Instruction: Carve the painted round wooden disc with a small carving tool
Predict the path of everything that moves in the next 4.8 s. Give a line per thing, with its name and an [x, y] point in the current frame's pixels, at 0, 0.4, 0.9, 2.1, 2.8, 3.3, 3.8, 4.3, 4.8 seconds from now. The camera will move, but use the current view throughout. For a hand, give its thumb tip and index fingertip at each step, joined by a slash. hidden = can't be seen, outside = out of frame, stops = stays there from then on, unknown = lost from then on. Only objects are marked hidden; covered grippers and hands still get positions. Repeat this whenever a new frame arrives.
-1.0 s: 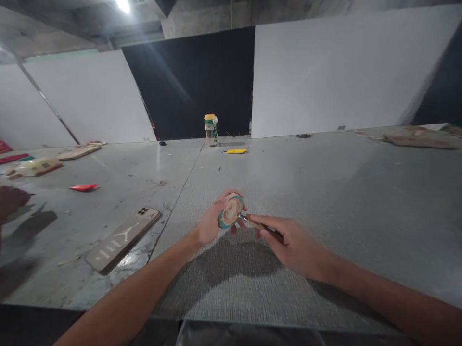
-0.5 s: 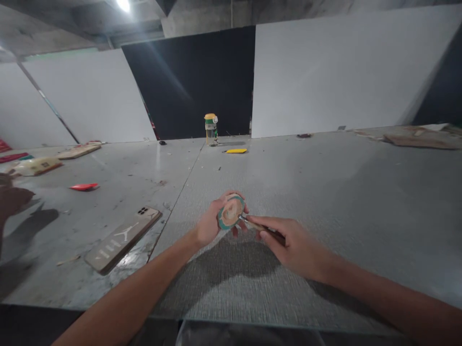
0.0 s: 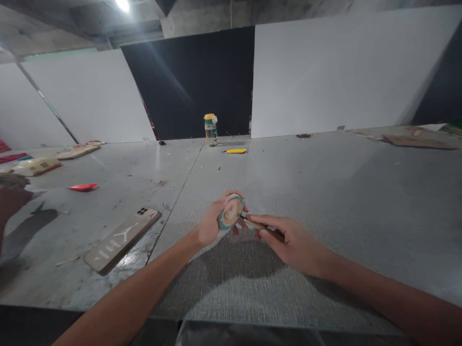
small wooden-handled carving tool: [261, 227] [260, 225] [263, 219] [262, 223] [262, 221] [262, 223] [260, 225] [264, 220] [265, 217]
left hand: [229, 198]/[246, 196] [225, 196]/[243, 196] [232, 197]/[243, 197] [235, 203]/[247, 203] [234, 198]/[245, 200] [235, 200]/[246, 203] [231, 201]/[244, 204] [223, 192]/[242, 196] [224, 190]/[240, 191]
right hand: [260, 231]/[242, 218] [257, 228]/[243, 216] [261, 223]/[247, 212] [261, 227]/[246, 216] [263, 225]/[247, 212] [262, 228]/[245, 213] [262, 230]/[244, 216] [262, 224]/[247, 213] [262, 221]/[249, 207]

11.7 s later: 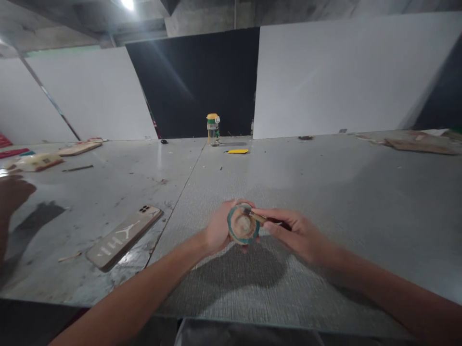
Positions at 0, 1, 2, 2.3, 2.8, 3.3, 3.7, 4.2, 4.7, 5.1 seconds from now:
round wooden disc with teal paint: [244, 223] [243, 223] [240, 211] [253, 211] [256, 211] [254, 208] [245, 221] [256, 236] [257, 239] [251, 230]
small wooden-handled carving tool: [266, 221] [268, 224] [275, 214] [269, 208] [272, 208] [272, 203] [280, 198] [269, 210] [261, 215] [264, 209]
left hand: [238, 199]/[257, 208] [241, 199]/[259, 210] [232, 191]/[253, 201] [245, 204]/[264, 203] [255, 216]/[269, 206] [253, 209]/[261, 200] [241, 199]/[261, 211] [251, 203]/[276, 230] [256, 210]/[270, 229] [257, 210]/[265, 230]
right hand: [263, 225]/[248, 213] [270, 227]/[250, 214] [270, 209]/[271, 218] [257, 217]/[257, 224] [257, 218]/[263, 224] [262, 215]/[275, 224] [264, 204]/[268, 209] [258, 219]/[256, 223] [258, 222]/[259, 226] [257, 217]/[260, 224]

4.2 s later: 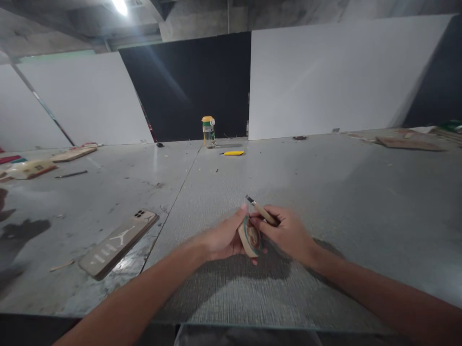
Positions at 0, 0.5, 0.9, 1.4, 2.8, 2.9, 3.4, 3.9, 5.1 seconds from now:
round wooden disc with teal paint: [250, 237] [251, 241] [245, 232] [243, 229] [231, 209] [232, 211] [234, 211] [235, 211] [233, 216]
left hand: [244, 204]/[270, 231] [249, 212]/[264, 230] [251, 211]/[259, 231] [242, 210]/[259, 231] [222, 193]/[245, 205] [225, 197]/[244, 204] [230, 200]/[245, 202] [235, 203]/[245, 204] [228, 203]/[249, 199]
right hand: [252, 221]/[250, 224] [252, 223]/[253, 228] [251, 218]/[254, 225] [252, 216]/[251, 224] [258, 219]/[250, 213] stops

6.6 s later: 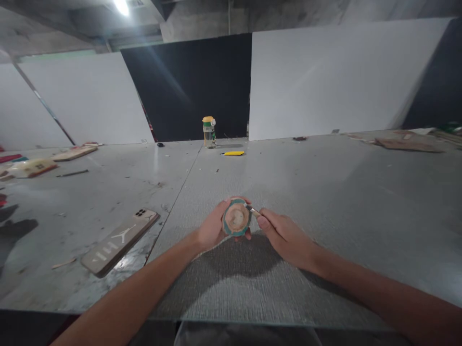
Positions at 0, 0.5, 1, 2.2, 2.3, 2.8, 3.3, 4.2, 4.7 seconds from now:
left hand: [232, 196]/[252, 202] [234, 200]/[254, 205] [235, 200]/[251, 210] [233, 200]/[253, 208] [233, 201]/[253, 209] [233, 200]/[253, 210] [233, 200]/[254, 207] [229, 198]/[247, 201] [225, 198]/[243, 195]

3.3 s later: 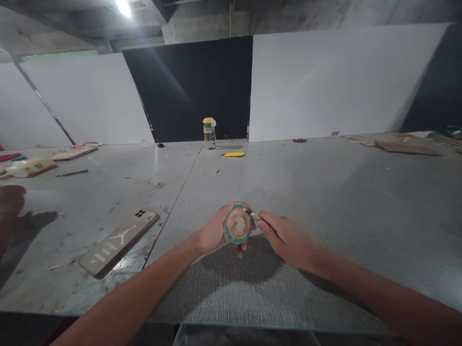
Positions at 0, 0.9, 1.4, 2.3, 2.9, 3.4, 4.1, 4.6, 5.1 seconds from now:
round wooden disc with teal paint: [238, 224] [232, 217] [231, 212] [236, 224] [232, 224] [233, 222] [231, 219] [229, 215] [228, 212]
small wooden-handled carving tool: [262, 220] [259, 221] [255, 223] [255, 223] [253, 225] [256, 225] [257, 223] [258, 220] [258, 219]
left hand: [233, 201]/[255, 209] [230, 199]/[248, 203] [225, 199]/[244, 197] [236, 206]/[251, 207] [233, 202]/[250, 213] [230, 202]/[247, 213] [232, 200]/[246, 207] [226, 196]/[245, 204] [222, 193]/[246, 199]
right hand: [257, 223]/[261, 235] [256, 223]/[258, 232] [255, 226]/[256, 237] [255, 227]/[250, 231] [256, 231]/[253, 227] [254, 229]/[247, 226] [256, 226]/[247, 221] [259, 225]/[248, 219] [259, 224]/[247, 214]

